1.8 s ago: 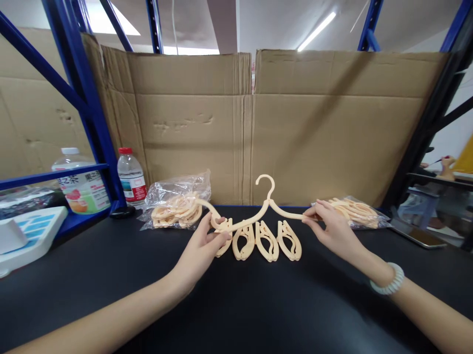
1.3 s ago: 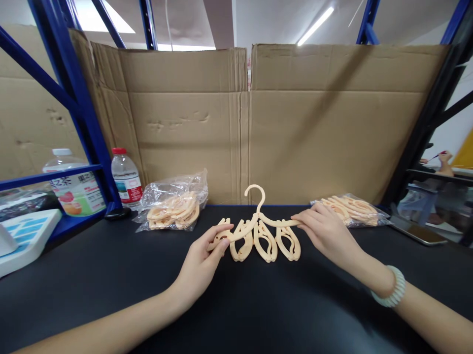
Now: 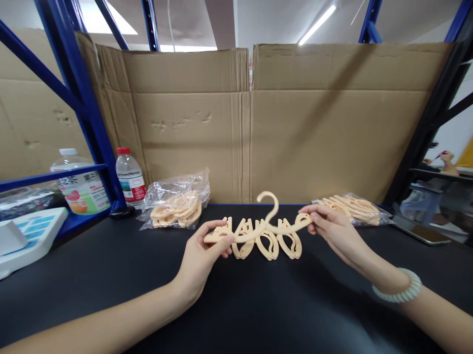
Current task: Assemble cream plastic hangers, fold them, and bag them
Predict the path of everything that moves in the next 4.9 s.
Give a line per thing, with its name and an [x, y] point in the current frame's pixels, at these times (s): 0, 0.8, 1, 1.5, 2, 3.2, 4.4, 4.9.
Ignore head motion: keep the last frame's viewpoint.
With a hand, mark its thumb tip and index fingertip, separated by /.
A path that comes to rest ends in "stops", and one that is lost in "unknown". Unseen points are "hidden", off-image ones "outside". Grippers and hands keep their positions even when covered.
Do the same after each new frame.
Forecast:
cream folding plastic hanger: [264, 226] [259, 266] [260, 262] [262, 262] [260, 264] [310, 232] [313, 235] [306, 227]
cream folding plastic hanger: [290, 241] [290, 241] [290, 241] [290, 241] [290, 241] [290, 241] [288, 236] [284, 225]
cream folding plastic hanger: [267, 244] [267, 244] [267, 244] [267, 244] [267, 244] [267, 244] [266, 240] [263, 227]
cream folding plastic hanger: [242, 244] [242, 244] [242, 244] [242, 244] [242, 244] [242, 244] [243, 237] [242, 225]
left hand: [237, 236]/[228, 225] [249, 247]/[242, 241] [249, 247]/[244, 242] [248, 250]/[248, 242] [251, 251]/[253, 242] [248, 257]/[254, 238] [254, 286]/[256, 245] [260, 263]/[255, 234]
right hand: [306, 213]/[300, 214] [279, 263]/[265, 257] [279, 265]/[261, 249] [281, 268]/[262, 247] [283, 283]/[261, 256] [304, 221]/[300, 227] [281, 272]/[273, 235] [268, 257]/[264, 231]

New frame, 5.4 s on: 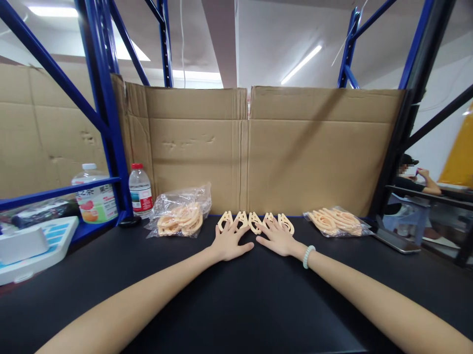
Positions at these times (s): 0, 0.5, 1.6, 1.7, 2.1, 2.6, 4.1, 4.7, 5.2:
cream folding plastic hanger: [286, 223] [284, 221] [284, 221] [284, 221] [284, 221] [284, 221] [284, 221] [286, 228] [295, 238]
clear plastic bag: [185, 200] [184, 200] [271, 267] [271, 270] [260, 263] [263, 273] [268, 264] [264, 260] [270, 265]
left hand: [254, 245]/[250, 227] [204, 217]/[204, 203] [236, 238]/[233, 234] [235, 231]/[228, 223] [239, 235]/[233, 237] [243, 241]/[238, 235] [251, 294]/[270, 271] [243, 287]/[273, 285] [259, 289]/[274, 293]
right hand: [256, 238]/[256, 223] [270, 236]/[265, 231] [273, 231]/[273, 230] [272, 235]/[271, 229] [271, 234]/[272, 230] [275, 224]/[277, 232] [293, 227]/[278, 215] [296, 232]/[281, 224] [309, 241]/[290, 232]

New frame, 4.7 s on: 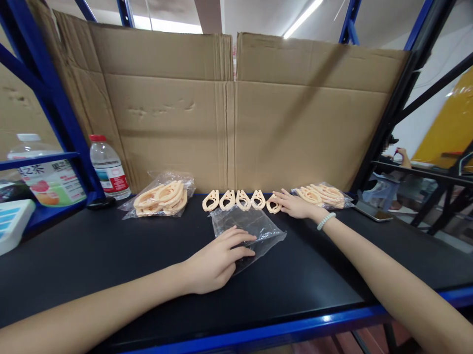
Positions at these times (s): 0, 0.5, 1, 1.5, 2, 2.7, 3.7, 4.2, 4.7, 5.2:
cream folding plastic hanger: [273, 205] [282, 213] [304, 227] [277, 288] [261, 240] [262, 231] [253, 233] stops
cream folding plastic hanger: [258, 201] [258, 201] [258, 201] [258, 201] [258, 201] [258, 201] [283, 223] [265, 299] [228, 244] [221, 238]
clear plastic bag: [249, 236] [256, 240] [255, 246] [256, 246] [251, 234] [255, 253] [245, 256] [244, 260] [244, 253] [235, 258]
left hand: [227, 263]/[258, 259] [243, 264]/[259, 266] [240, 280]/[263, 275] [241, 284]/[267, 271] [242, 289]/[271, 255] [245, 283]/[268, 259] [225, 289]/[234, 268] [220, 291]/[230, 267] [217, 294]/[230, 264] [215, 294]/[228, 262]
right hand: [282, 208]/[269, 201] [295, 216]/[277, 208] [322, 225]/[312, 225] [294, 328]/[276, 309] [248, 274]/[248, 272] [261, 234]/[274, 244] [302, 225]/[289, 223] [306, 328]/[285, 319] [235, 280]/[229, 272] [250, 256]/[235, 269]

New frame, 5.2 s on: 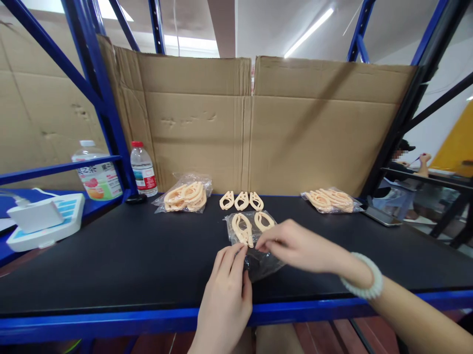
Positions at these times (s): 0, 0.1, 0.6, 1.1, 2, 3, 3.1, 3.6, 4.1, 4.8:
cream folding plastic hanger: [256, 202] [256, 202] [258, 203] [262, 211] [281, 254] [261, 219] [261, 219] [266, 225] stops
cream folding plastic hanger: [242, 201] [242, 201] [242, 201] [242, 201] [242, 201] [242, 201] [242, 201] [242, 201] [241, 203] [275, 199]
left hand: [240, 270]/[249, 247] [239, 270]/[250, 246] [239, 274]/[250, 247] [239, 277]/[250, 248] [239, 279]/[251, 245] [238, 283]/[249, 244] [238, 283]/[249, 244] [237, 284]/[249, 243] [236, 268]/[247, 243] [235, 266]/[247, 245]
right hand: [269, 241]/[257, 251] [271, 203]/[259, 205] [263, 199]/[256, 198] unknown

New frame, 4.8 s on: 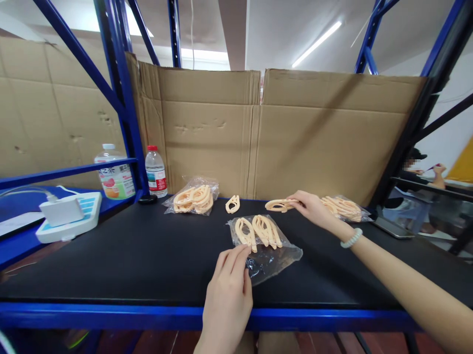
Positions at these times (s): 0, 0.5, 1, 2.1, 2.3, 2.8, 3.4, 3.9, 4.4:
cream folding plastic hanger: [281, 206] [266, 258] [245, 232] stops
cream folding plastic hanger: [233, 205] [233, 205] [233, 205] [236, 210] [240, 206] [294, 225] [268, 232] stops
left hand: [241, 269]/[253, 249] [241, 268]/[254, 245] [239, 270]/[253, 247] [237, 278]/[252, 248] [237, 277]/[252, 248] [238, 270]/[252, 245] [235, 273]/[252, 245] [234, 271]/[252, 256] [235, 268]/[244, 273]
right hand: [291, 202]/[287, 204] [278, 277]/[276, 287] [257, 259]/[252, 256] [248, 211]/[242, 210] [250, 203]/[245, 206] [311, 225]/[308, 221] [269, 255]/[264, 254] [303, 265]/[280, 260] [294, 260]/[293, 267]

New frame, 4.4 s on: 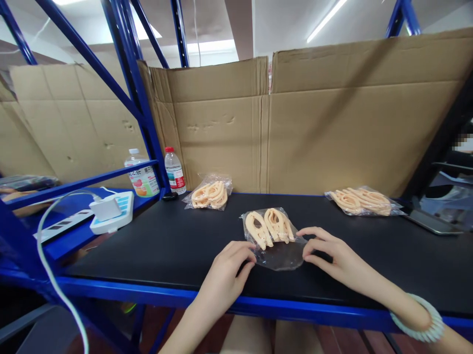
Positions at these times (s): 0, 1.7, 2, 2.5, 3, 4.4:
cream folding plastic hanger: [258, 229] [256, 258] [258, 259] [252, 266] [239, 279] hidden
cream folding plastic hanger: [279, 225] [280, 253] [284, 254] [279, 261] [269, 275] hidden
clear plastic bag: [273, 239] [267, 258] [269, 260] [264, 267] [252, 283] [206, 181]
left hand: [249, 260]/[257, 265] [236, 287]/[251, 290] [243, 303]/[256, 290] [245, 306]/[248, 300] [210, 310]/[225, 312] unknown
right hand: [308, 255]/[307, 262] [305, 267]/[302, 268] [313, 275]/[309, 279] [310, 317]/[303, 288] [312, 308]/[304, 310] [228, 171]/[227, 168]

